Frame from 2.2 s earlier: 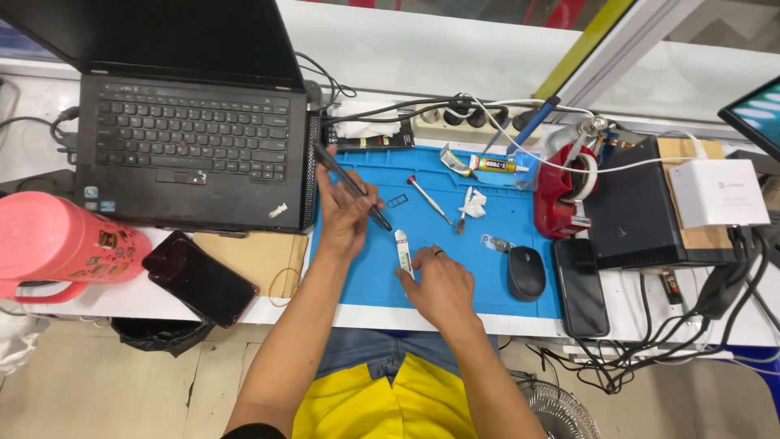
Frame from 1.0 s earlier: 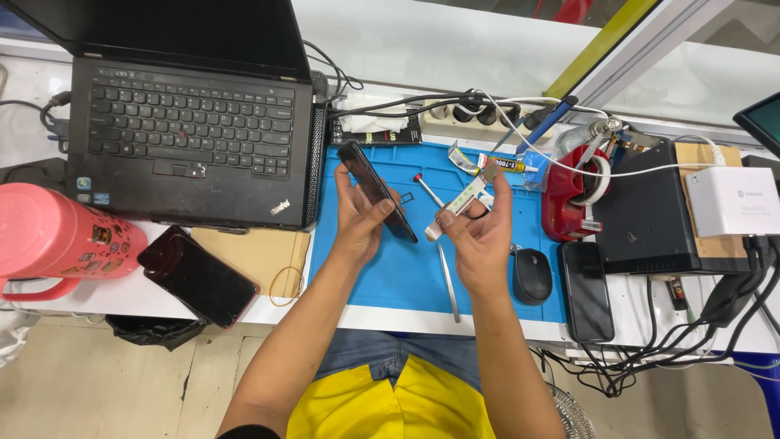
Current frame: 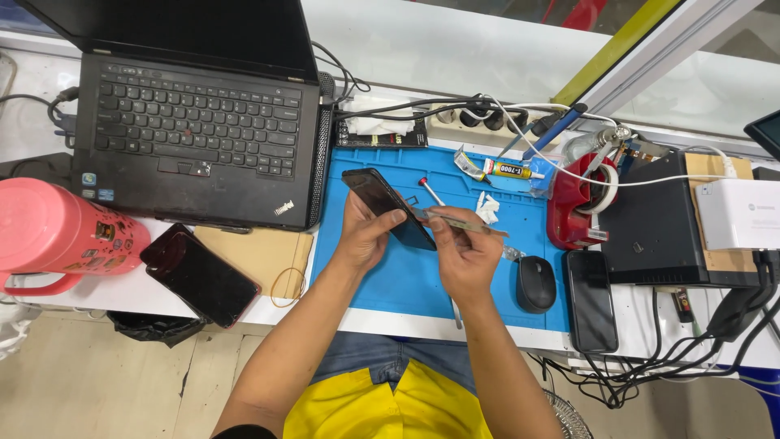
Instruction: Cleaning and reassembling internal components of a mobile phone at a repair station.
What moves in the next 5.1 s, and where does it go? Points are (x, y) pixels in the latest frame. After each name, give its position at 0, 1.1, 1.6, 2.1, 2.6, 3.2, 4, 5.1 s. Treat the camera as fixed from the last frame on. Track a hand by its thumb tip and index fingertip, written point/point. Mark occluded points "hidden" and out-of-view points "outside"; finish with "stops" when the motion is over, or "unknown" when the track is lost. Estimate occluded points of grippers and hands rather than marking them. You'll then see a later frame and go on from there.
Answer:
black smartphone: (389, 209) (388, 225) (402, 231) (409, 234) (411, 240) (414, 251) (406, 239) (410, 246)
flat metal pry tool with white label: (468, 226) (478, 262) (484, 206) (464, 243) (444, 282) (490, 236) (454, 267) (474, 237)
left hand: (406, 213)/(384, 185) (401, 204)/(399, 197) (415, 218)/(419, 210) (426, 223)/(431, 219) (429, 227)/(433, 221) (423, 229)/(422, 219) (423, 222)/(420, 213) (410, 221)/(411, 214)
right hand: (440, 218)/(433, 208) (456, 237)/(451, 232) (458, 209)/(455, 203) (450, 220)/(444, 217) (440, 240)/(431, 238) (456, 225)/(458, 219) (434, 230)/(434, 228) (438, 226)/(441, 225)

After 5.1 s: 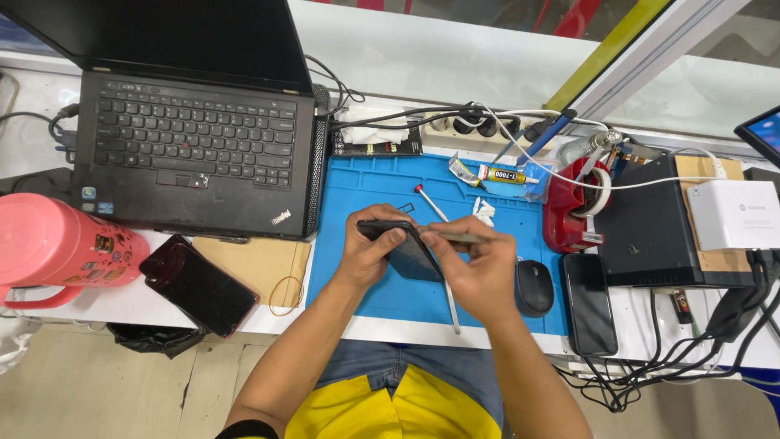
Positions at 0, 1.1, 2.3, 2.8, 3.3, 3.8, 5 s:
black smartphone: (403, 249) (389, 263) (414, 243) (421, 246) (433, 252) (425, 252) (442, 253)
flat metal pry tool with white label: (466, 238) (481, 260) (439, 273) (467, 264) (472, 256) (477, 247) (480, 272)
left hand: (403, 223)/(404, 217) (370, 226)/(386, 209) (437, 238)/(434, 224) (427, 238)/(437, 233) (440, 251)/(447, 243) (444, 260)/(441, 258) (444, 255)/(457, 245)
right hand: (429, 228)/(432, 227) (443, 249)/(448, 247) (443, 241)/(435, 245) (454, 240)/(449, 241) (472, 250)/(479, 252) (443, 247)/(441, 248) (459, 254)/(452, 256)

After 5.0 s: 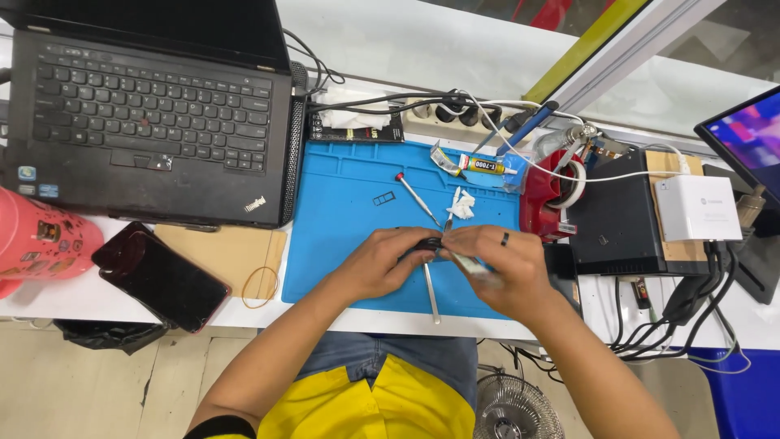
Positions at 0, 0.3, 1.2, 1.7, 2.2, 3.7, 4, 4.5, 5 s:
black smartphone: (428, 245) (435, 249) (409, 208) (369, 216) (366, 222) (354, 221) (351, 219) (355, 220) (364, 232)
flat metal pry tool with white label: (468, 265) (490, 317) (476, 263) (509, 256) (501, 264) (491, 276) (489, 276) (478, 264) (486, 264)
left hand: (430, 247)/(443, 237) (435, 252)/(445, 241) (392, 227)/(367, 201) (400, 245)/(363, 198) (403, 252)/(360, 203) (390, 240)/(342, 198) (389, 241)/(339, 200) (395, 239)/(347, 200) (385, 243)/(366, 219)
right hand: (447, 246)/(440, 249) (444, 268)/(445, 267) (442, 248)/(443, 245) (479, 259)/(472, 249) (463, 264)/(466, 253) (451, 268)/(456, 257) (447, 269)/(456, 257) (434, 258)/(436, 249) (445, 260)/(448, 253)

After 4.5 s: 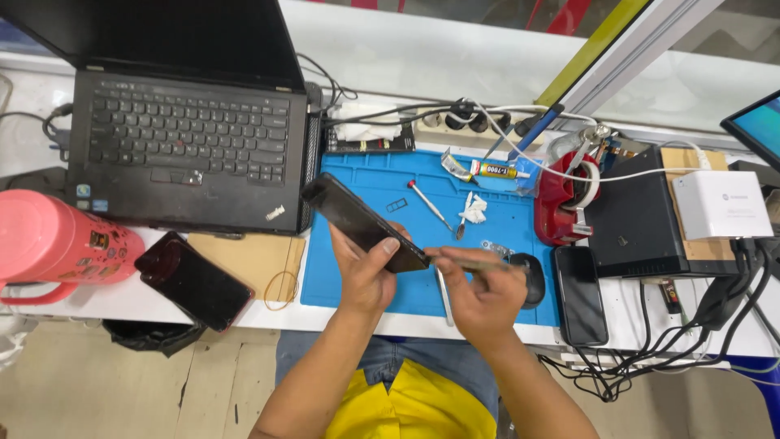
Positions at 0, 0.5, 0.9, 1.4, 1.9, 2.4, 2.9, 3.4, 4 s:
black smartphone: (364, 223) (373, 235) (378, 236) (371, 239) (378, 246) (382, 258) (372, 255) (386, 262) (390, 271)
flat metal pry tool with white label: (481, 263) (488, 263) (485, 255) (439, 296) (453, 309) (476, 291) (434, 335) (478, 291) (479, 284)
left hand: (402, 240)/(356, 205) (393, 245)/(375, 223) (405, 248)/(379, 226) (411, 244)/(394, 231) (391, 251)/(379, 227) (396, 261)/(382, 249) (393, 261)/(383, 249) (393, 261)/(390, 244) (391, 266)/(392, 254)
right hand: (439, 258)/(441, 250) (448, 259)/(450, 253) (444, 248)/(446, 241) (422, 256)/(421, 254) (425, 266)/(423, 268) (428, 272)/(432, 265) (408, 287)/(416, 283) (431, 282)/(435, 271) (435, 277)/(440, 265)

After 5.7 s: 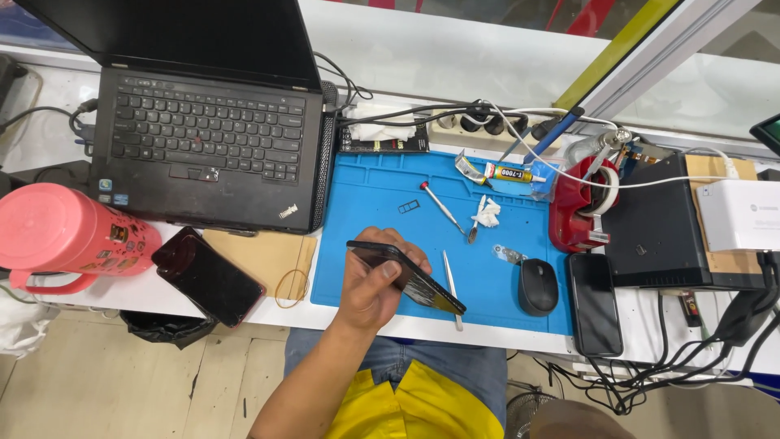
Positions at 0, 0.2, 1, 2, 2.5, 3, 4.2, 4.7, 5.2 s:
black smartphone: (407, 276) (405, 275) (409, 279) (395, 272) (396, 273) (412, 289) (404, 258) (403, 265) (390, 255)
flat metal pry tool with white label: hidden hidden (501, 277) (497, 289) (462, 351) (492, 277) (428, 299) (450, 283) (447, 272)
left hand: (400, 262)/(393, 253) (387, 262)/(398, 248) (409, 267)/(419, 258) (384, 255)/(390, 247) (401, 267)/(405, 261) (413, 274)/(422, 268) (428, 255)/(431, 245) (428, 268)/(430, 252) (421, 267)/(367, 221)

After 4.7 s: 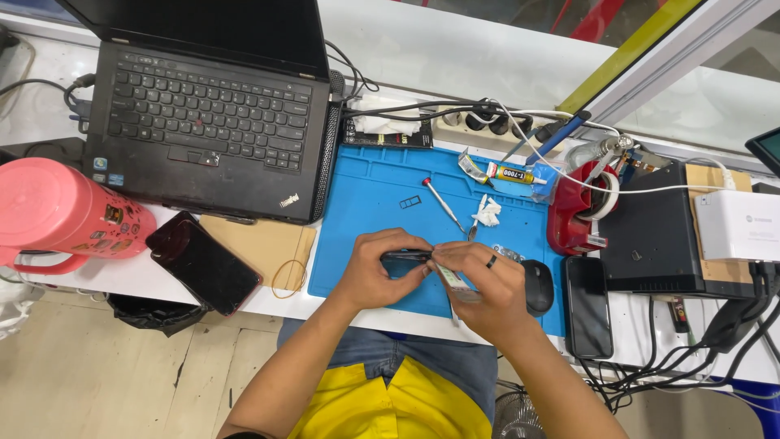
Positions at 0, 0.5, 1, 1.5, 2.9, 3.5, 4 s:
black smartphone: (406, 260) (392, 249) (382, 225) (380, 227) (334, 249) (345, 211) (342, 205)
flat metal pry tool with white label: (452, 279) (450, 268) (444, 243) (447, 243) hidden (476, 223) (476, 223)
black phone back cover: hidden hidden (383, 226) (415, 209) (390, 207) stops
left hand: (431, 263)/(434, 248) (422, 262)/(370, 213) (365, 216)/(382, 164) (352, 197)/(398, 180) (304, 220)/(331, 190) (311, 178)/(345, 144) (309, 172)/(342, 138)
right hand: (435, 265)/(431, 259) (417, 246)/(419, 246) (429, 247)/(424, 244) (426, 242)/(419, 238) (406, 216)/(424, 201) (412, 234)/(420, 210) (418, 217)/(413, 205)

